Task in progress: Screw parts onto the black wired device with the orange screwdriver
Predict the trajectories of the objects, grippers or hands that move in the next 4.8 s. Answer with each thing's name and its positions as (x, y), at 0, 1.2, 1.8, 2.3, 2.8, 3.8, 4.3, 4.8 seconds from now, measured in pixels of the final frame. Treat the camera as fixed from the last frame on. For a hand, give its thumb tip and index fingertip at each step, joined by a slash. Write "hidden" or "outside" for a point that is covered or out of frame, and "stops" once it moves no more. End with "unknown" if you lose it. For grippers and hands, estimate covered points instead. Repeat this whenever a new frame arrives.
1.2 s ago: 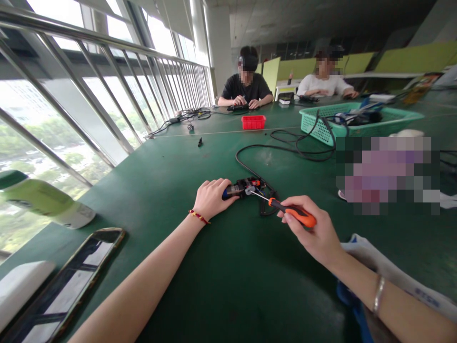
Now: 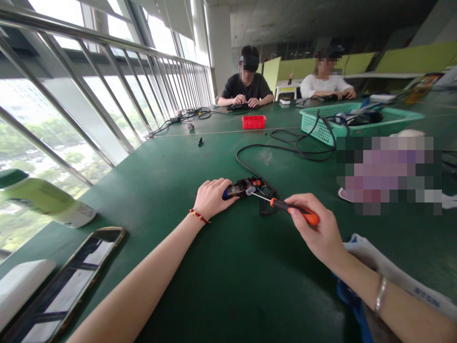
right hand: (292, 211)/(287, 206) (295, 213)/(300, 197) (292, 215)/(289, 208) (290, 215)/(292, 204) (291, 216)/(295, 200) (290, 218)/(295, 201) (288, 217)/(289, 202) (288, 215)/(289, 202)

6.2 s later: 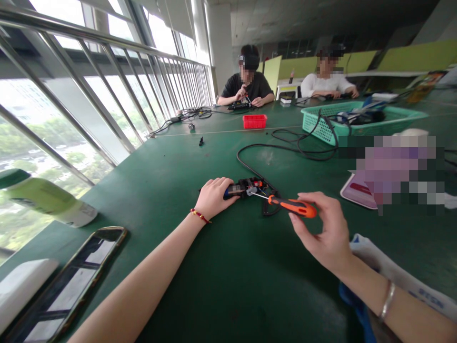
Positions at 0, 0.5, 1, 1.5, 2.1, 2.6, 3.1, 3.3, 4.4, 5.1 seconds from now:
orange and black screwdriver: (286, 204) (285, 206) (285, 211) (285, 214) (286, 205) (283, 205) (282, 208) (285, 211) (281, 210) (285, 211)
right hand: (292, 216)/(298, 198) (291, 217)/(296, 201) (289, 218)/(290, 209) (288, 218)/(289, 210) (291, 216)/(296, 199) (291, 218)/(297, 200) (290, 219)/(292, 206) stops

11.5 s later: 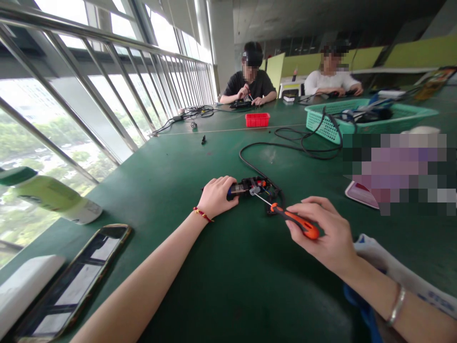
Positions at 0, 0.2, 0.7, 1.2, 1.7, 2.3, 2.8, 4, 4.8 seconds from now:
orange and black screwdriver: (288, 214) (286, 206) (286, 207) (286, 213) (287, 215) (289, 203) (288, 203) stops
right hand: (290, 220)/(290, 212) (293, 218)/(296, 203) (292, 219)/(295, 203) (290, 221)/(291, 210) (288, 222)/(289, 210) (296, 215)/(302, 194) (295, 215)/(301, 195) (292, 216)/(297, 200) (292, 218)/(295, 201)

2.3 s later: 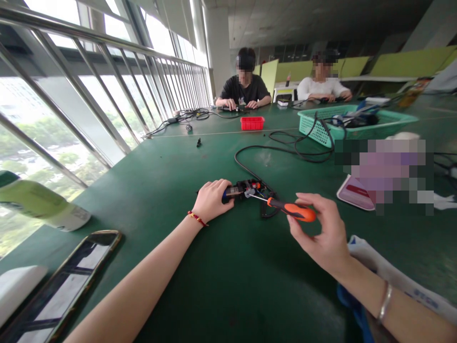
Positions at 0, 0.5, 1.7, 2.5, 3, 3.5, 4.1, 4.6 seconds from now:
orange and black screwdriver: (284, 207) (283, 207) (281, 208) (281, 209) (280, 216) (281, 219) (281, 206) (279, 215)
right hand: (291, 218)/(296, 198) (290, 218)/(295, 199) (286, 220)/(291, 203) (287, 221)/(290, 205) (284, 223)/(284, 212) (283, 223)/(283, 211) (288, 217)/(289, 201) (284, 219)/(284, 206)

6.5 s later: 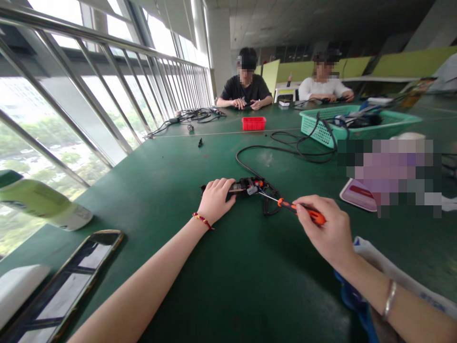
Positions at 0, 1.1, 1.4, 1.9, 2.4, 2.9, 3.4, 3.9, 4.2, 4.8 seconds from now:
right hand: (299, 207)/(296, 209) (299, 205)/(296, 209) (297, 208)/(296, 203) (302, 210)/(297, 196) (299, 214)/(301, 196) (296, 213)/(296, 200) (296, 213)/(294, 202) (297, 212)/(304, 191) (296, 212)/(298, 196) (296, 211)/(296, 197)

